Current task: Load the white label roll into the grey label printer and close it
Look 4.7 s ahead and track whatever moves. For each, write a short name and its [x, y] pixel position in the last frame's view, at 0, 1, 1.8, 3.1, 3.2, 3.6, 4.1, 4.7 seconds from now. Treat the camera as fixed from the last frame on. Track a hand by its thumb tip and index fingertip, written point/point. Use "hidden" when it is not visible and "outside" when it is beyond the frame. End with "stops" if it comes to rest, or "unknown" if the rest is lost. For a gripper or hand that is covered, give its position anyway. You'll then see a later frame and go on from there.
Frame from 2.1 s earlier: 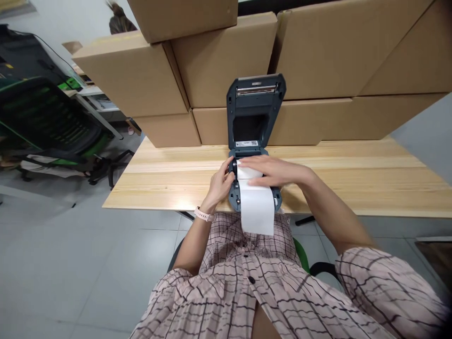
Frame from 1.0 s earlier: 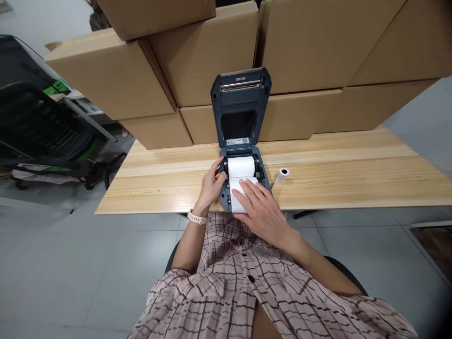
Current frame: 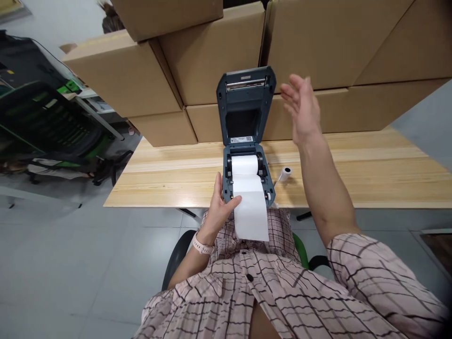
grey label printer with hinged lid: [244, 123] [246, 169] [247, 171] [248, 169] [248, 169] [249, 169] [251, 149] [244, 115]
left hand: [241, 194]/[219, 170] [233, 180]/[219, 162] [252, 227]/[252, 228] [230, 199]/[220, 178] [229, 199]/[219, 178] [222, 196]/[221, 180] [207, 178]/[219, 158] [229, 169]/[225, 158]
right hand: [307, 82]/[277, 94] [265, 178]/[253, 177] [265, 178]/[256, 176] [266, 197]/[274, 172] [268, 197]/[273, 173] [269, 198]/[273, 172] [284, 182]/[275, 144] [267, 76]/[269, 68]

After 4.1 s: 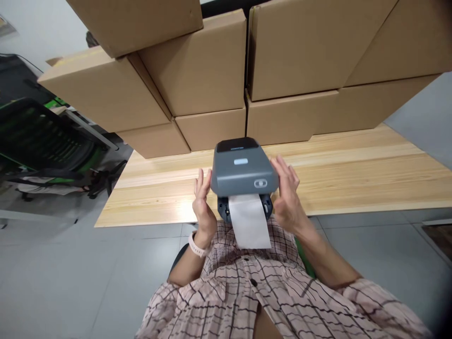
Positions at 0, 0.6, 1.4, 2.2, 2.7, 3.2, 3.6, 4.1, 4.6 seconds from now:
grey label printer with hinged lid: [242, 165] [234, 126] [235, 131] stops
large white label roll: hidden [239, 175] [238, 175] [337, 165] [328, 169] stops
small white paper roll: [282, 181] [282, 181] [282, 181] [282, 181] [282, 181] [280, 178] [238, 182] [239, 185] [239, 186]
left hand: [199, 198]/[211, 173] [223, 182]/[219, 169] [221, 184]/[224, 181] [221, 185]/[224, 182] [221, 184]/[225, 181] [221, 184]/[224, 181] [222, 184]/[225, 178] [225, 182]/[225, 173] [222, 184]/[226, 177]
right hand: [278, 201]/[267, 156] [254, 86]/[256, 77] [238, 182]/[225, 161] [320, 179]/[322, 153] [359, 177]/[376, 154] [276, 181]/[275, 171] [237, 184]/[232, 179] [235, 186]/[228, 187] [245, 210]/[229, 197]

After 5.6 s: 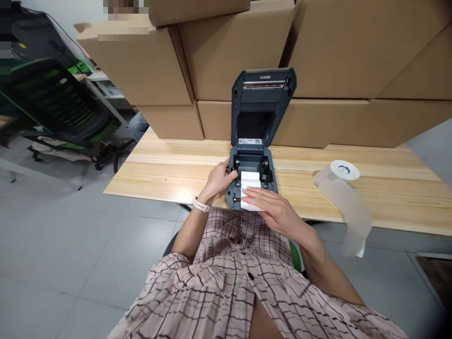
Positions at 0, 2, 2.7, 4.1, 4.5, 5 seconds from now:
grey label printer with hinged lid: [258, 121] [256, 171] [252, 174] [258, 163] [261, 120] [258, 119]
left hand: [235, 171]/[238, 163] [247, 211]/[221, 175] [233, 194]/[222, 177] [221, 190]/[227, 167] [235, 157]/[232, 146] [239, 171]/[236, 152]
right hand: [259, 206]/[238, 200] [276, 175]/[258, 162] [267, 188]/[266, 169] [291, 193]/[290, 164] [286, 123]/[295, 95] [245, 167]/[245, 173]

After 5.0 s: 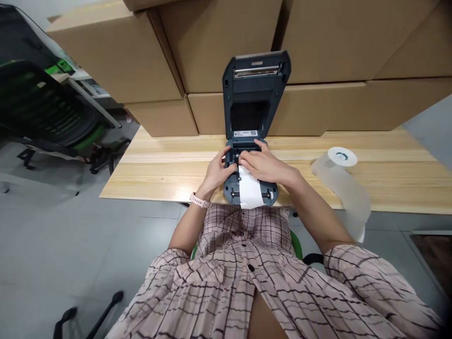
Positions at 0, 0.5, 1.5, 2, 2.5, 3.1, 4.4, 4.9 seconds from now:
large white label roll: [340, 161] [340, 161] [340, 161] [341, 164] [297, 164] [247, 165] stops
small white paper roll: [247, 170] [303, 168] [299, 172] stops
left hand: [236, 166]/[232, 147] [231, 166]/[231, 143] [232, 166]/[233, 144] [231, 167]/[234, 145] [230, 167]/[233, 145] [230, 166]/[232, 145] [230, 165]/[231, 149] [241, 178]/[229, 157]
right hand: [242, 162]/[242, 168] [302, 170]/[287, 158] [298, 183]/[310, 163] [335, 176]/[337, 153] unknown

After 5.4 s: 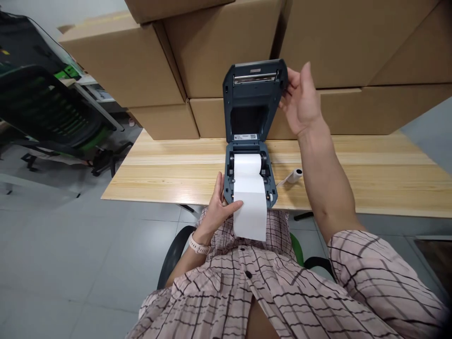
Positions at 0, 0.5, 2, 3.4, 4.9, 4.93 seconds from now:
grey label printer with hinged lid: [251, 113] [251, 169] [249, 170] [255, 158] [250, 116] [250, 116]
large white label roll: [247, 165] hidden hidden hidden [259, 156] [271, 153]
left hand: [245, 199]/[219, 170] [240, 208]/[214, 170] [221, 199]/[222, 214] [212, 181]/[222, 158] [230, 171]/[233, 159] [230, 171]/[233, 159]
right hand: [317, 62]/[276, 79] [275, 170]/[256, 170] [260, 188]/[251, 181] [281, 185]/[283, 147] [267, 172]/[244, 144] [280, 173]/[253, 140]

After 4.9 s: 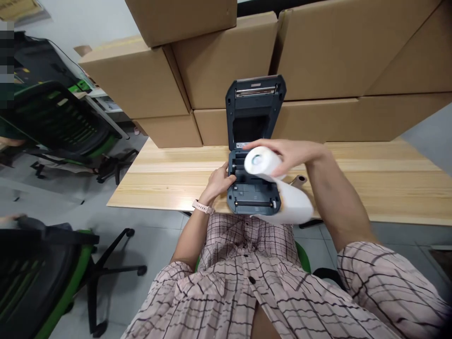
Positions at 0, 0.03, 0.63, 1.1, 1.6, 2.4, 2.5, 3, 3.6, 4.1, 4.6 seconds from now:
large white label roll: [262, 163] [273, 161] [341, 173] stops
small white paper roll: [299, 182] [299, 182] [299, 182] [299, 182] [320, 179] [249, 181] stops
left hand: [233, 177]/[236, 166] [233, 177]/[236, 166] [232, 178]/[236, 164] [232, 177]/[236, 163] [233, 178]/[236, 163] [236, 176]/[233, 158] [238, 176]/[234, 158] [239, 175]/[238, 159] [240, 175]/[235, 157] stops
right hand: [270, 179]/[247, 151] [283, 180]/[256, 148] [330, 181]/[339, 159] [315, 202]/[323, 184] [310, 176]/[304, 164] [246, 179]/[238, 176] [247, 179]/[239, 176] [245, 192]/[240, 180] [241, 233]/[239, 193] [252, 213]/[240, 199] [254, 216]/[241, 203]

